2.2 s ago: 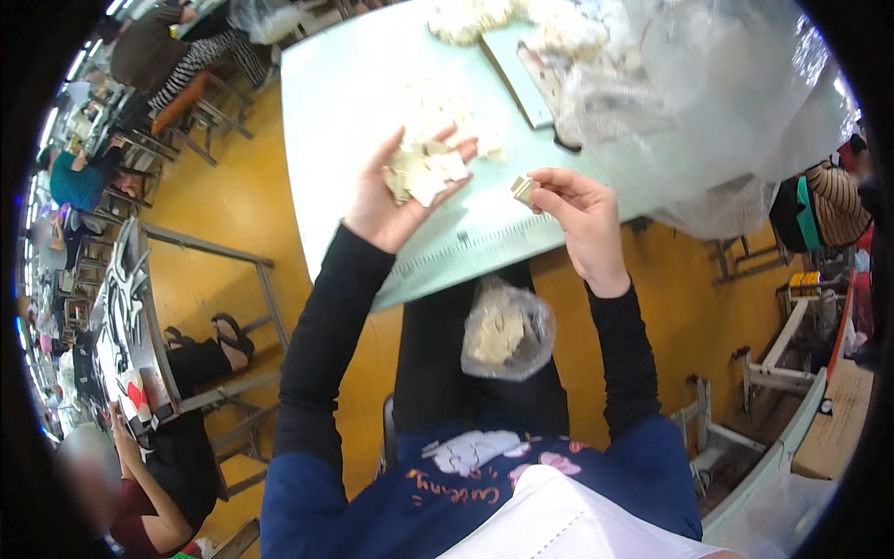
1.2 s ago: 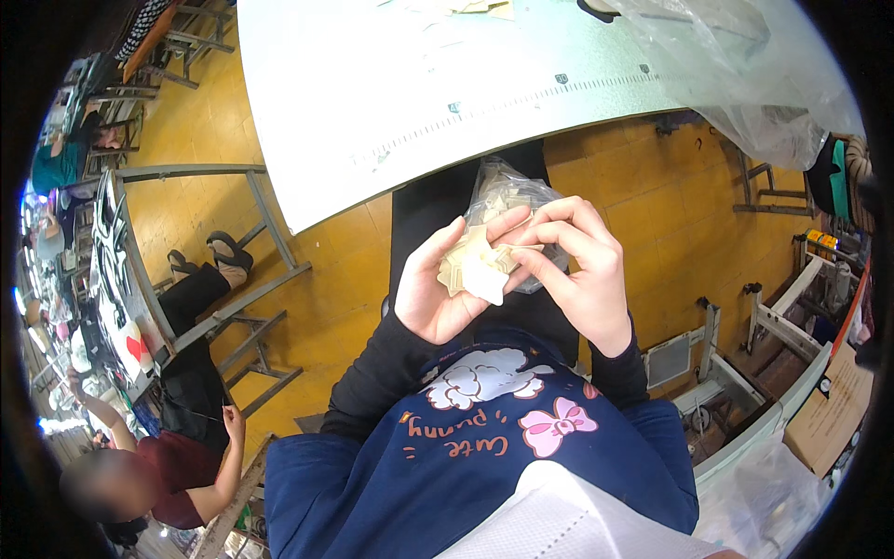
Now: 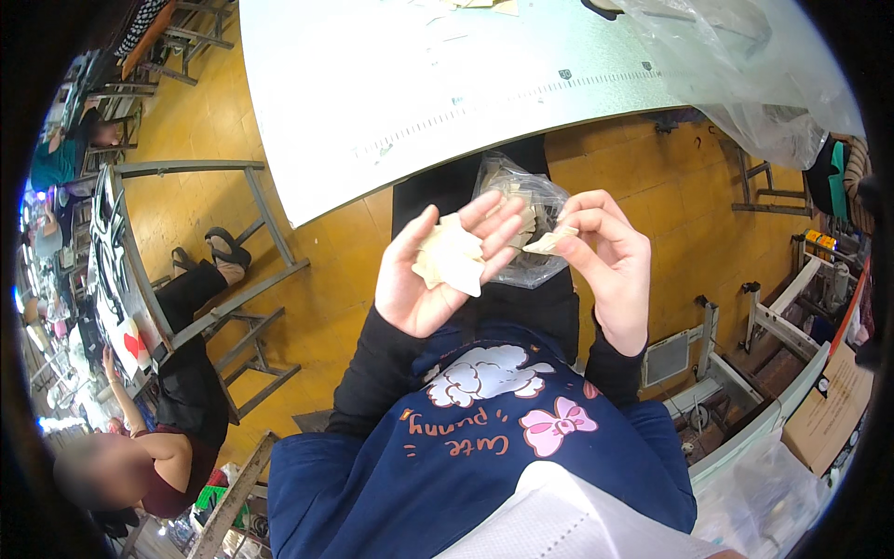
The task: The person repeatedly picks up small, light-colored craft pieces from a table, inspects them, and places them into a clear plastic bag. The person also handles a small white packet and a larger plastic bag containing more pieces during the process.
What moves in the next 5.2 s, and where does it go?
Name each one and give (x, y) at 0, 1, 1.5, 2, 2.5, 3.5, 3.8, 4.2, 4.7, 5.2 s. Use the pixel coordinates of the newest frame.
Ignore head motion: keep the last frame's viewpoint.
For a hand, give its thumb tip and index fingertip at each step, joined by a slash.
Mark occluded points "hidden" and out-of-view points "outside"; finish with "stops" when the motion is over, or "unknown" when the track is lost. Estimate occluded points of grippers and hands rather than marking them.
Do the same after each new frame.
handful of small cream craft pieces: (450, 256) (455, 238) (466, 245) (472, 251) (436, 235) (472, 253) (470, 254) (466, 248) (464, 253) (433, 238)
left hand: (424, 203)/(497, 191) (423, 203)/(472, 170) (436, 207)/(493, 172) (456, 222)/(503, 182) (409, 203)/(449, 156) (463, 216)/(512, 175) (461, 225)/(512, 180) (450, 223)/(505, 177) (461, 221)/(510, 188) (409, 191)/(467, 162)
right hand: (550, 246)/(556, 232) (520, 264)/(532, 254) (536, 260)/(542, 228) (526, 248)/(524, 229) (551, 239)/(554, 206) (480, 271)/(479, 211) (498, 255)/(497, 228) (521, 247)/(522, 228) (496, 260)/(487, 236) (537, 247)/(543, 226)

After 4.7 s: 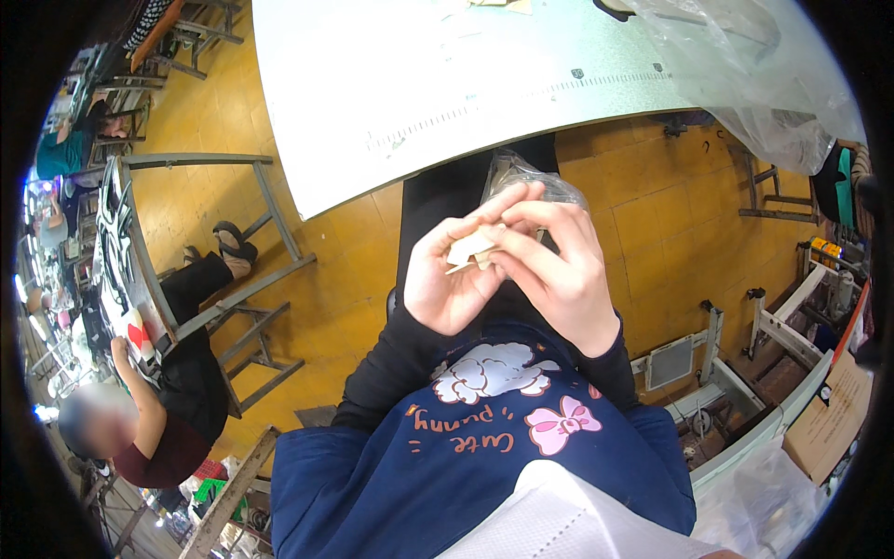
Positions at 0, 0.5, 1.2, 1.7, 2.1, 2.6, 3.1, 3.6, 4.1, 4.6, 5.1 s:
handful of small cream craft pieces: (472, 249) (441, 233) (470, 245) (456, 233) hidden hidden hidden hidden hidden hidden hidden
handful of small cream craft pieces: hidden hidden hidden hidden hidden hidden outside outside (413, 64) (436, 50) (476, 155)
left hand: (470, 217)/(519, 186) (419, 186)/(476, 159) (452, 192)/(518, 172) (412, 186)/(471, 153) (503, 216)/(515, 160) (394, 54)/(391, 4) (356, 15)/outside (403, 25)/(439, 13) (405, 28)/(451, 18) (403, 25)/(454, 9) (450, 128)/(485, 91)
right hand: (504, 257)/(495, 232) (545, 245)/(551, 224) (484, 272)/(487, 259) (544, 266)/(551, 248) (580, 259)/(594, 238) (568, 239)/(574, 219) (438, 7)/outside outside (412, 76)/(413, 61) (502, 41)/(485, 12) (525, 160)/(521, 112)

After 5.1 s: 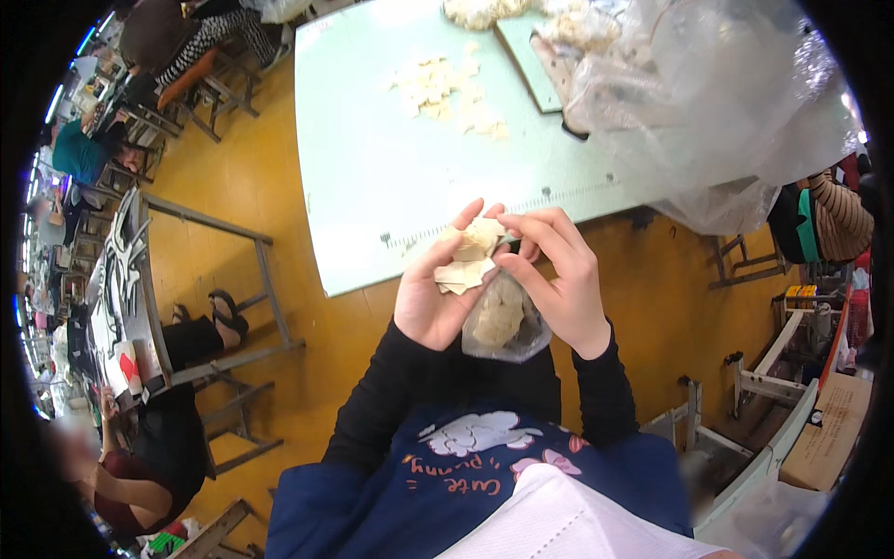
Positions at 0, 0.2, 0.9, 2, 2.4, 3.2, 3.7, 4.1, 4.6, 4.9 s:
handful of small cream craft pieces: (469, 256) (474, 298) (481, 329) (473, 342) (478, 332) (445, 323) (470, 325) (454, 314) (479, 324) (466, 320)
left hand: (452, 234)/(477, 205) (468, 278)/(487, 244) (473, 301)/(493, 273) (474, 326)/(492, 286) (486, 311)/(491, 275) (424, 289)/(445, 261) (454, 293)/(476, 265) (437, 283)/(457, 256) (464, 296)/(487, 275) (445, 291)/(469, 267)
right hand: (507, 259)/(504, 223) (500, 282)/(500, 248) (513, 317)/(510, 297) (523, 315)/(517, 300) (501, 334)/(506, 321) (513, 332)/(516, 319) (492, 339)/(504, 334) (508, 346)/(514, 318) (491, 340)/(485, 325) (525, 330)/(529, 319)

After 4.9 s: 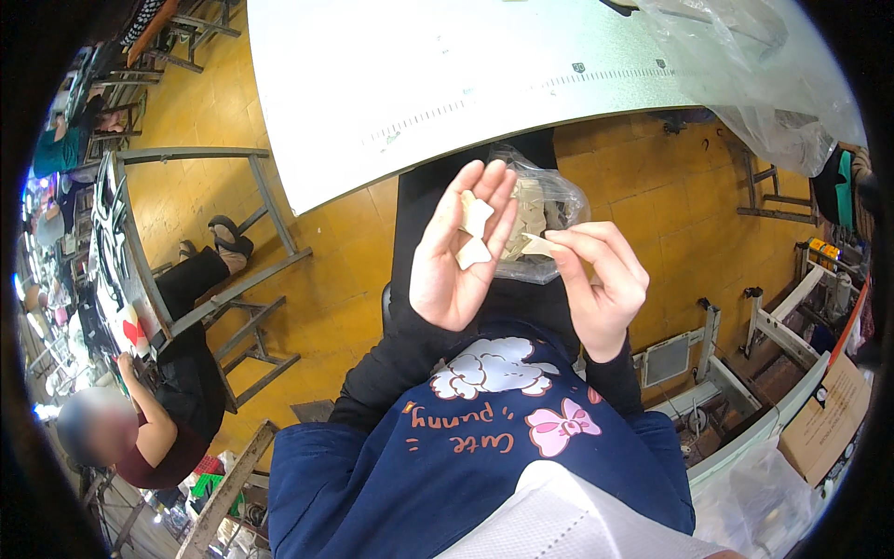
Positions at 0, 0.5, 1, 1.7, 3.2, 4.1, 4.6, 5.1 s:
handful of small cream craft pieces: (474, 231) (494, 247) (479, 249) (493, 231) hidden hidden hidden hidden
handful of small cream craft pieces: hidden hidden hidden hidden hidden (534, 120) (572, 148) (557, 216)
left hand: (445, 195)/(477, 163) (474, 212)/(504, 178) (447, 220)/(467, 175) (472, 217)/(483, 168) (473, 17)/outside (469, 22)/outside (521, 156)/(564, 166) (541, 134)/(592, 139)
right hand: (548, 246)/(554, 234) (511, 237)/(516, 206) (491, 272)/(494, 251) (492, 250)/(506, 228) (556, 184)/(563, 147) (539, 139)/(520, 89) (578, 135)/(554, 119) (570, 198)/(548, 185)

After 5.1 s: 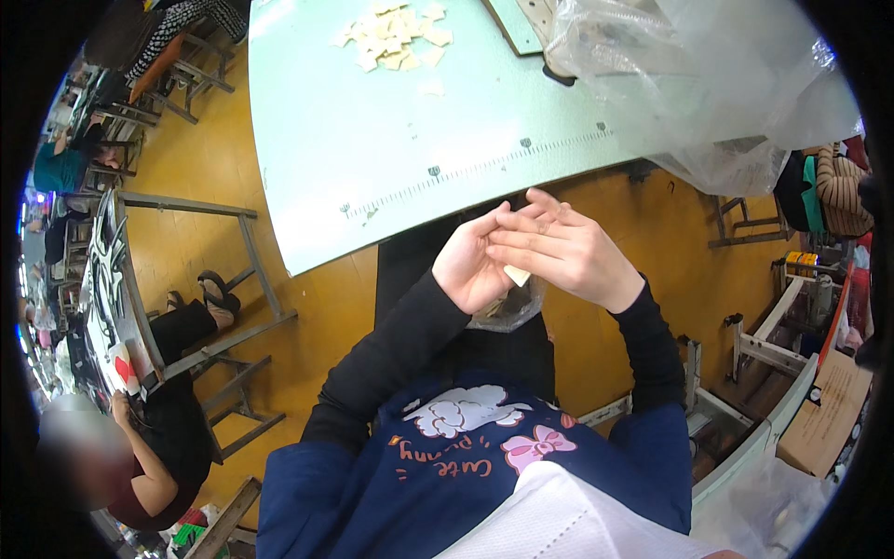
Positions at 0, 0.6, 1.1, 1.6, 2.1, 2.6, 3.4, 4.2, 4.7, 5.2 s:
handful of small cream craft pieces: (515, 274) (493, 289) (472, 285) (457, 290) (440, 297) hidden hidden hidden hidden hidden
handful of small cream craft pieces: (393, 35) (393, 35) (393, 35) (393, 35) (393, 35) (393, 35) (393, 35) (393, 35) (366, 38) (393, 48)
left hand: (501, 202)/(546, 202) (483, 238)/(518, 241) (442, 238)/(498, 226) (424, 242)/(475, 222) (427, 243)/(454, 218) (439, 90)/(425, 73) (454, 220)/(497, 271) (381, 25)/(348, 18) (316, 25)/(346, 18) (373, 48)/(415, 49)
right hand: (527, 257)/(506, 248) (517, 282)/(505, 272) (556, 234)/(540, 238) (479, 301)/(488, 257) (501, 293)/(505, 272) (551, 282)/(553, 261) (563, 282)/(563, 265) (410, 90)/(423, 21) (390, 58)/(399, 40) (396, 29)/(406, 24)

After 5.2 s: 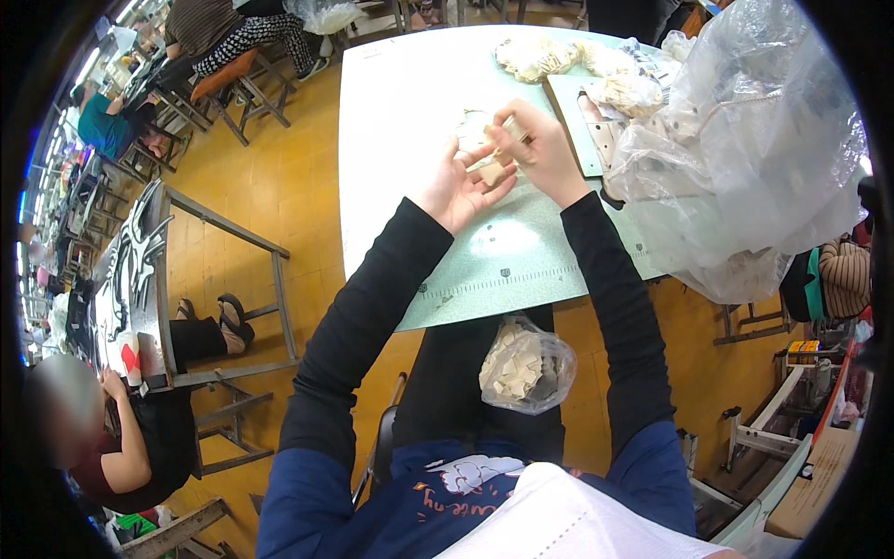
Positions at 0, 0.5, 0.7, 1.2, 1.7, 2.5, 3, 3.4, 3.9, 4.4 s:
handful of small cream craft pieces: (494, 157) (482, 176) (485, 172) (512, 210) (515, 366) (501, 373) (523, 388) (499, 370) (516, 394) (502, 383)
left hand: (457, 138)/(491, 147) (464, 146)/(492, 148) (470, 139)/(505, 141) (489, 177)/(525, 182) (493, 335)/(527, 321) (476, 347)/(511, 320) (503, 366)/(538, 343) (468, 333)/(511, 317) (493, 353)/(535, 353) (473, 340)/(518, 333)
right hand: (488, 132)/(495, 127) (481, 159)/(471, 143) (509, 114)/(497, 113) (521, 196)/(523, 180) (538, 369)/(537, 360) (551, 378)/(558, 350) (542, 370)/(541, 357) (548, 388)/(549, 367) (520, 389)/(519, 373) (543, 391)/(544, 380)

